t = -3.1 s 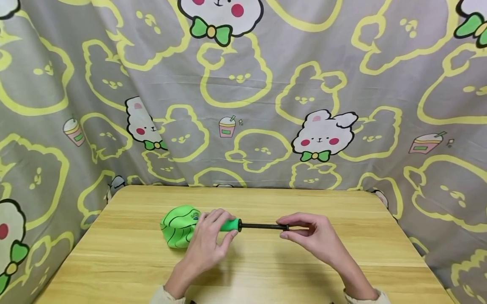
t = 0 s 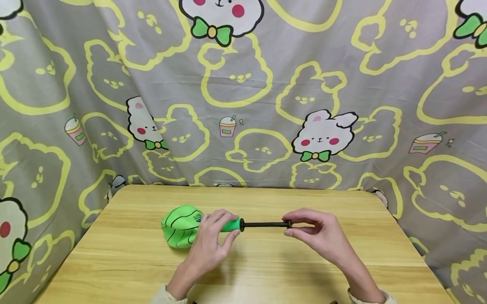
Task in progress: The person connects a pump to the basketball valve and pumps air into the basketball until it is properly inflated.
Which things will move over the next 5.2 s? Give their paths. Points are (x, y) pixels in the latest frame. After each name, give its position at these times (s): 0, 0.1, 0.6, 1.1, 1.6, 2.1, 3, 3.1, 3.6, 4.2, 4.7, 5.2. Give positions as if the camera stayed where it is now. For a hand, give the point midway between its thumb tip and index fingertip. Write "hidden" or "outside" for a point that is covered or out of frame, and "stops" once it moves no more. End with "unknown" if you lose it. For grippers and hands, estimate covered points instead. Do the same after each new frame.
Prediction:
green and black hand pump: (234, 225) (234, 225) (237, 229) (240, 233) (242, 232) (240, 230) (238, 228) (238, 229) (239, 232) (242, 234) (240, 231) (235, 226)
left hand: (240, 228) (240, 228) (243, 233) (246, 236) (249, 236) (246, 234) (244, 232) (244, 232) (245, 235) (248, 237) (245, 234) (241, 230)
right hand: (287, 228) (284, 229) (267, 233) (255, 236) (258, 237) (274, 235) (285, 235) (280, 235) (261, 236) (257, 238) (271, 235) (288, 231)

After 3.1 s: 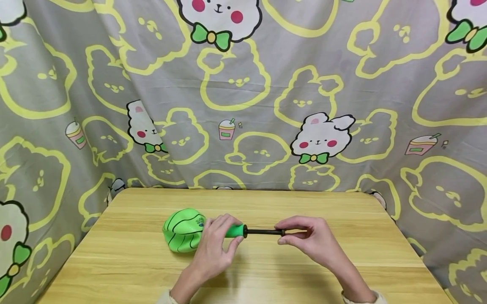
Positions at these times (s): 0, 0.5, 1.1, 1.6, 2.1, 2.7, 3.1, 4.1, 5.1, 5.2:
right hand: (279, 236) (261, 237) (256, 239) (270, 236) (287, 231) (283, 233) (266, 235) (262, 238) (287, 231) (287, 232)

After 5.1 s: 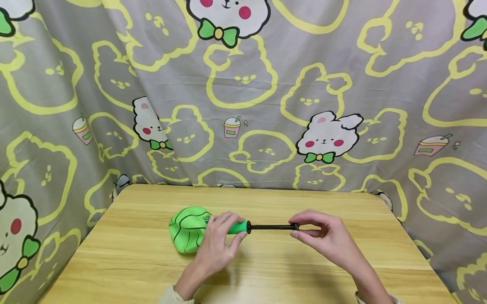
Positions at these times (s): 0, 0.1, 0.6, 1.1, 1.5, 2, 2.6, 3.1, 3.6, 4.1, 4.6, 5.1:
right hand: (293, 231) (293, 232) (284, 231) (269, 233) (259, 236) (261, 236) (283, 233) (291, 233) (278, 233) (262, 236) (261, 238) (275, 235)

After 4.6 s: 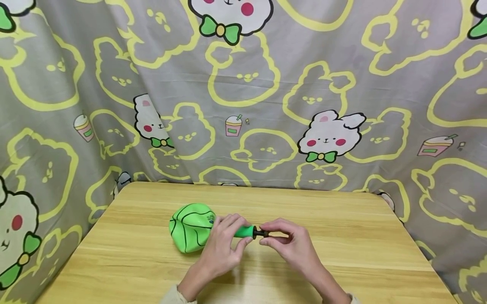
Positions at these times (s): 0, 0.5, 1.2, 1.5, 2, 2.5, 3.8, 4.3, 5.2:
left hand: (252, 235) (249, 231) (246, 229) (245, 228) (248, 231) (251, 236) (248, 231) (246, 230) (250, 234)
right hand: (262, 237) (276, 234) (293, 232) (291, 232) (275, 233) (261, 237) (292, 233) (292, 235) (271, 236)

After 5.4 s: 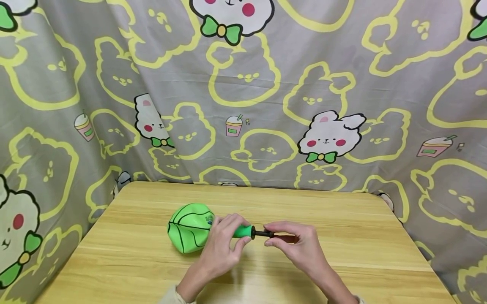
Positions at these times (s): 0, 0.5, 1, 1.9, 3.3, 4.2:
right hand: (267, 236) (262, 237) (270, 236) (295, 234) (263, 236) (265, 233)

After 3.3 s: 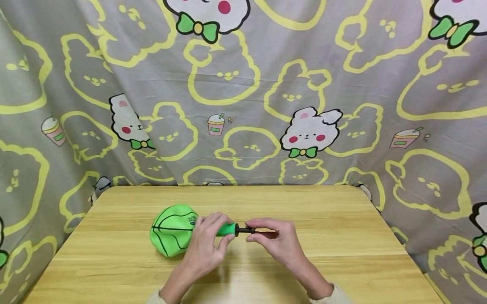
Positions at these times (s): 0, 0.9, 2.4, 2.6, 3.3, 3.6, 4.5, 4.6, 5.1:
right hand: (248, 233) (250, 230) (268, 228) (262, 230) (246, 233) (245, 234) (261, 230) (265, 229) (278, 225)

